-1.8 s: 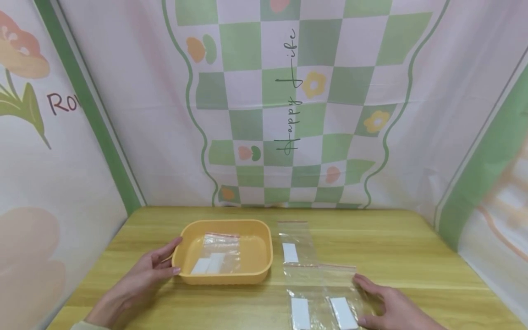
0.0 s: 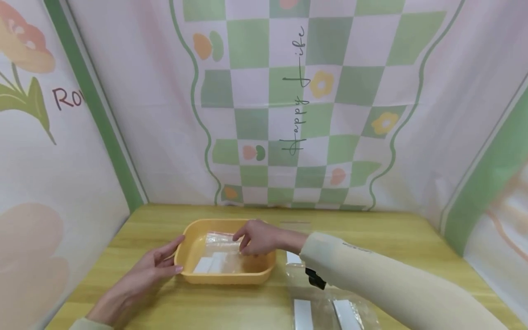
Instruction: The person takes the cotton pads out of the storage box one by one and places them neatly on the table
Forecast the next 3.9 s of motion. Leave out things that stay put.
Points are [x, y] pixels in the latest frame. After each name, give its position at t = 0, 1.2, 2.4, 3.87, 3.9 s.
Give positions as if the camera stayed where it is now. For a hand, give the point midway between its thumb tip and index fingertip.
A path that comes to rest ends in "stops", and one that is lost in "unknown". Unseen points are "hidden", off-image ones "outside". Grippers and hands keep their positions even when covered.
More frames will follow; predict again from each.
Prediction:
clear zip bag with cotton pad: [215, 254] [210, 251] [214, 246] [283, 227] [285, 228]
right hand: [249, 248] [229, 239] [231, 236] [302, 218] [305, 218]

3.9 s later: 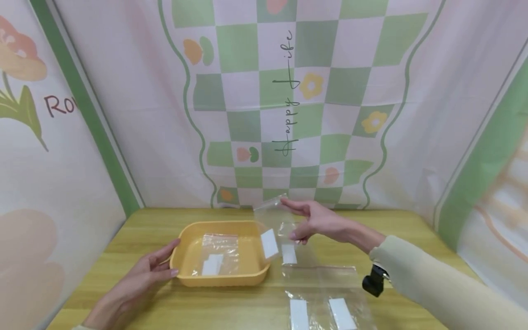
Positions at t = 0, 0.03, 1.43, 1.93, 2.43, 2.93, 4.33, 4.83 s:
clear zip bag with cotton pad: [277, 227] [280, 228] [324, 243] [324, 243] [324, 243] [324, 243] [320, 233] [320, 233]
right hand: [296, 217] [299, 217] [346, 235] [343, 236] [343, 238] [342, 240] [236, 249] [239, 262]

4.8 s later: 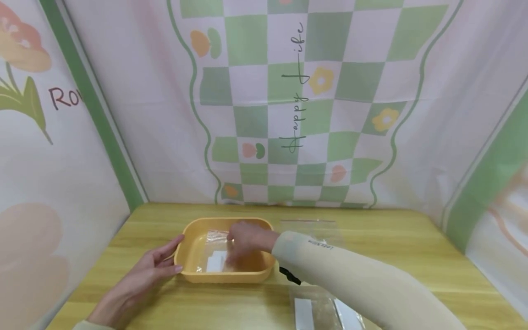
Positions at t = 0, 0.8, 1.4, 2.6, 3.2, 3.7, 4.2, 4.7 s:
clear zip bag with cotton pad: [223, 252] [225, 253] [225, 251] [218, 245] [226, 238] [238, 226] [263, 223] [302, 232]
right hand: [244, 259] [248, 253] [247, 244] [232, 239] [237, 229] [251, 213] [276, 208] [317, 216]

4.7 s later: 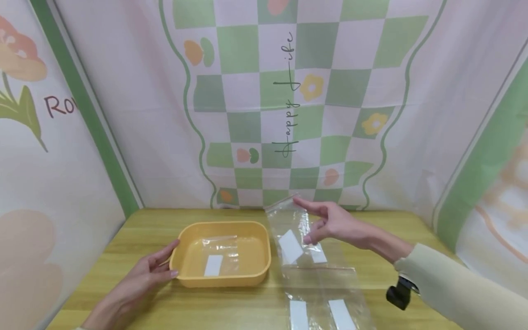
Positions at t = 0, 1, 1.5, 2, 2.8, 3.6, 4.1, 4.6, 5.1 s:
clear zip bag with cotton pad: [295, 234] [368, 283] [386, 303] [386, 305] [389, 306] [387, 305] [384, 309] stops
right hand: [310, 218] [385, 267] [402, 285] [407, 291] [405, 293] [401, 292] [400, 283] [356, 247] [284, 234]

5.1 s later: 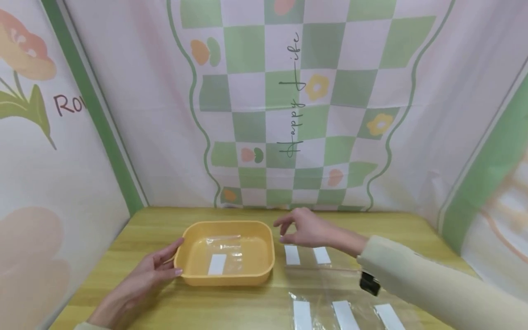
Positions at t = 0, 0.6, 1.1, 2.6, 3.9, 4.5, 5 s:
clear zip bag with cotton pad: [224, 255] [224, 255] [224, 255] [221, 255] [219, 250] [229, 244] [249, 235]
right hand: [288, 234] [246, 242] [250, 260] [241, 247] [229, 245] [236, 233] [260, 221]

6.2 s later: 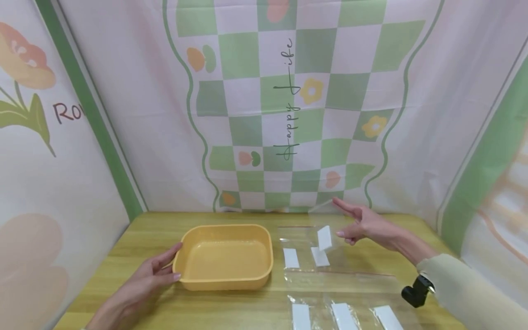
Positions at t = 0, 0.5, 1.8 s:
clear zip bag with cotton pad: [329, 229] [347, 241] [354, 249]
right hand: [345, 215] [362, 226] [371, 244]

